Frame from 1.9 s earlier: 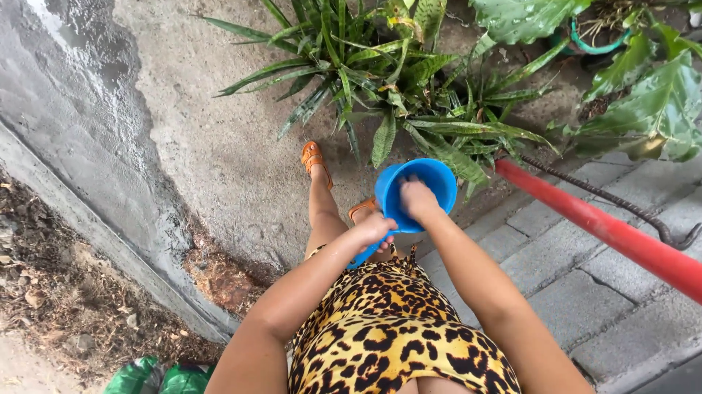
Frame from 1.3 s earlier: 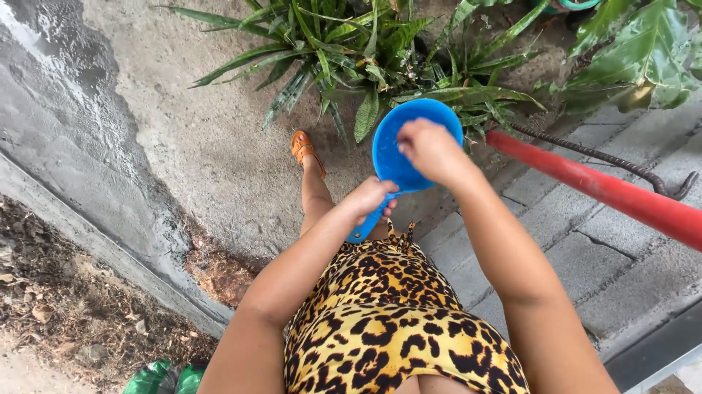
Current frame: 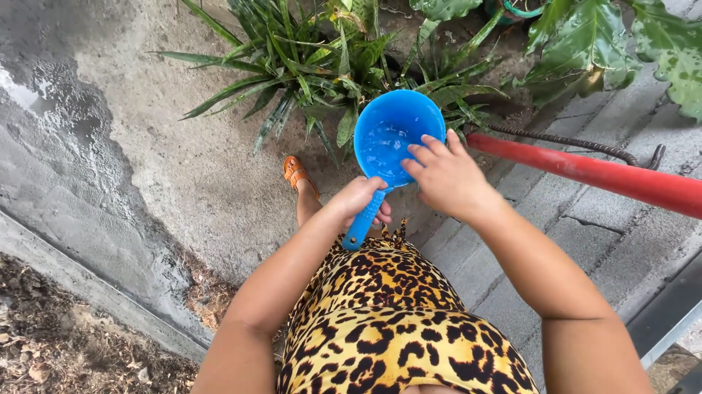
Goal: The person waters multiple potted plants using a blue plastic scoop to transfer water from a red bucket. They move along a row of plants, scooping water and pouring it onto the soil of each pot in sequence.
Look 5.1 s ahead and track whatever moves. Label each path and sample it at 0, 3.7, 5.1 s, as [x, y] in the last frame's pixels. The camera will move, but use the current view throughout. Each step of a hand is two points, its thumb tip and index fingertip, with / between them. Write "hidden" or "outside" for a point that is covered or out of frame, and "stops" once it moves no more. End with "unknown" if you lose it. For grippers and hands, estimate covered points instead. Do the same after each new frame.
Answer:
blue plastic water scoop: [397, 143] [403, 63] [434, 57]
right hand: [419, 189]/[407, 163] [393, 113]/[385, 113] [411, 115]/[402, 113]

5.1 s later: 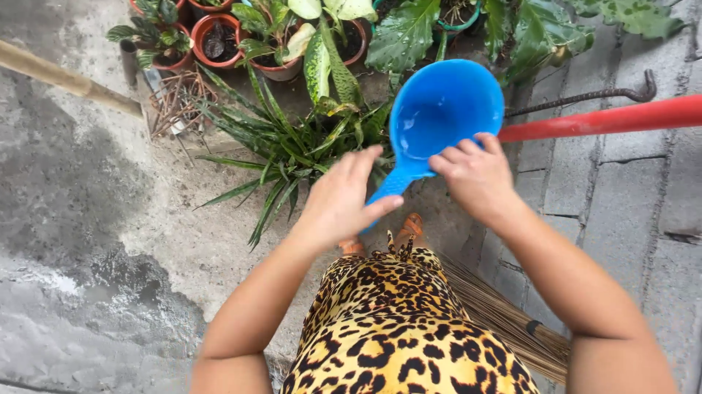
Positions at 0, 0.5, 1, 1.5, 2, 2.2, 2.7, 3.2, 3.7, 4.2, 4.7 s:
blue plastic water scoop: [442, 118] [460, 102] [500, 53] [493, 132] [491, 147] [498, 159] [498, 126] [492, 158] [390, 204] [317, 237] [282, 232]
left hand: [406, 209]/[387, 157] [451, 156]/[433, 141] [493, 103]/[471, 92] [482, 165]/[465, 154] [478, 182]/[466, 169] [485, 188]/[473, 174] [487, 174]/[470, 158] [468, 207]/[452, 189] [381, 260]/[367, 238] [319, 294]/[307, 272] [288, 280]/[276, 264]
right hand: [446, 166]/[439, 167] [438, 118]/[442, 122] [477, 72]/[470, 71] [513, 93]/[511, 88] [482, 151]/[481, 151] [498, 105]/[486, 104] [479, 158]/[483, 160] [474, 135]/[472, 136] [370, 194]/[372, 196] [322, 238]/[321, 232] [262, 200]/[257, 197]

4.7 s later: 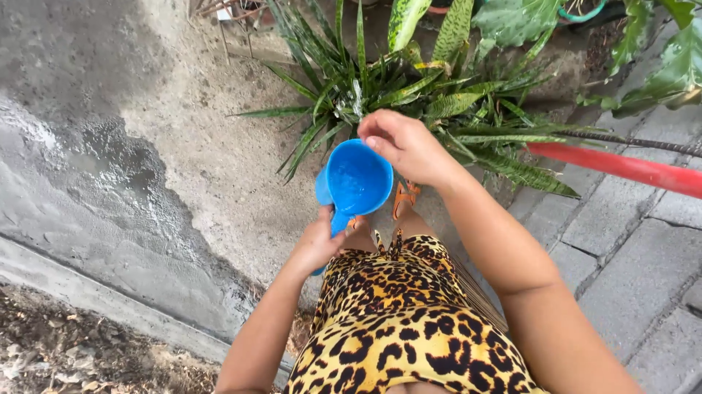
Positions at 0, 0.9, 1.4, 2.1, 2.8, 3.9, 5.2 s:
blue plastic water scoop: [354, 183] [397, 171] [356, 161] [309, 139] [303, 2] outside [280, 0]
left hand: [349, 235]/[335, 212] [381, 225]/[366, 198] [357, 214]/[341, 194] [281, 183]/[281, 154] [278, 61]/[271, 37] outside [231, 31]/[244, 20]
right hand: [366, 147]/[359, 140] [405, 172]/[401, 170] [367, 148]/[364, 137] [325, 121]/[331, 132] outside outside [293, 36]/[296, 45]

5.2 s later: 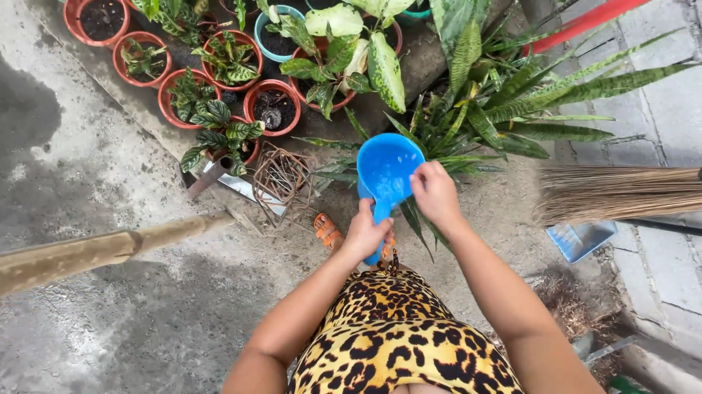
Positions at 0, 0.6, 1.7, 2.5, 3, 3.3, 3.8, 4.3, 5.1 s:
blue plastic water scoop: [389, 172] [524, 138] [645, 161] outside [689, 213] [691, 202] [584, 167] [623, 177] [313, 250]
left hand: [390, 219]/[376, 204] [447, 199]/[446, 187] [519, 106]/[501, 125] [622, 55]/[617, 63] [583, 6]/[574, 0] [532, 22]/[537, 20] [507, 159]/[509, 160] [462, 150]/[466, 146] [189, 303]/[178, 290]
right hand: [409, 179]/[413, 182] [518, 196]/[516, 191] [615, 218]/[609, 212] [662, 163]/[661, 160] [638, 243]/[636, 236] [626, 245]/[631, 239] [559, 234]/[563, 222] [582, 242]/[588, 231] [343, 306]/[340, 290]

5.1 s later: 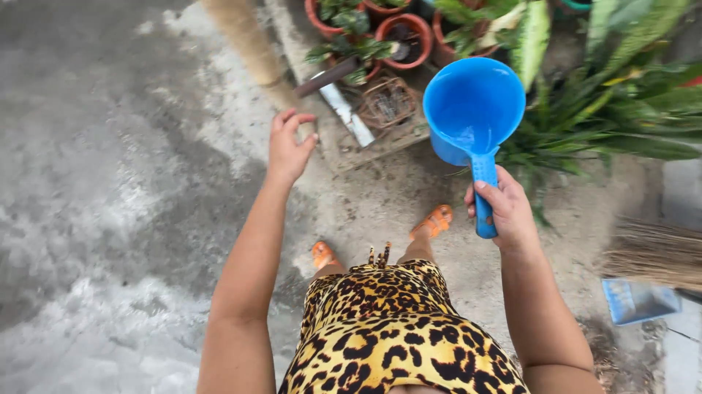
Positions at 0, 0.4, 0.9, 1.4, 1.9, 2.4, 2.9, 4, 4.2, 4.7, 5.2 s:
blue plastic water scoop: [475, 115] [235, 169] [113, 64] outside outside outside outside outside outside outside outside
left hand: [316, 136]/[313, 118] [159, 169]/[149, 152] [90, 74]/[81, 56] outside outside outside outside outside outside outside outside
right hand: [477, 182]/[474, 172] [278, 218]/[275, 205] [136, 110]/[144, 98] outside outside outside outside outside outside outside outside

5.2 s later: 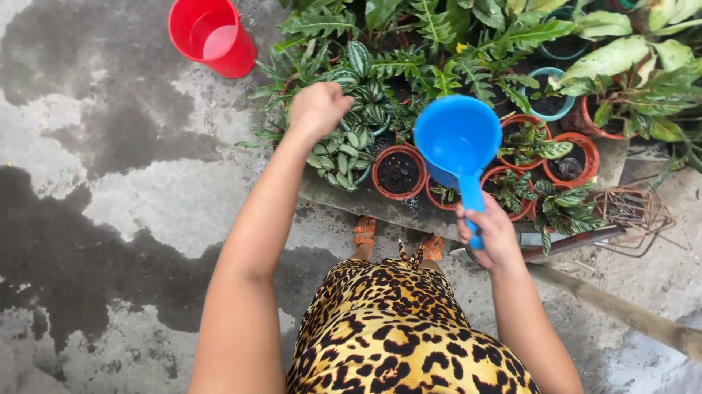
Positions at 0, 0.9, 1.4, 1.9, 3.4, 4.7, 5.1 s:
blue plastic water scoop: [457, 143] [436, 149] [462, 122] [516, 188] [575, 210] outside [700, 302]
left hand: [353, 103]/[345, 112] [314, 79]/[304, 102] [388, 118]/[391, 116] [408, 14]/[425, 24] [508, 146]/[516, 143] outside/[681, 145] outside/[676, 123]
right hand: [467, 210]/[466, 188] [435, 210]/[435, 193] [440, 197]/[458, 169] [493, 243]/[498, 230] [523, 262]/[547, 247] outside [662, 328]/[665, 322]

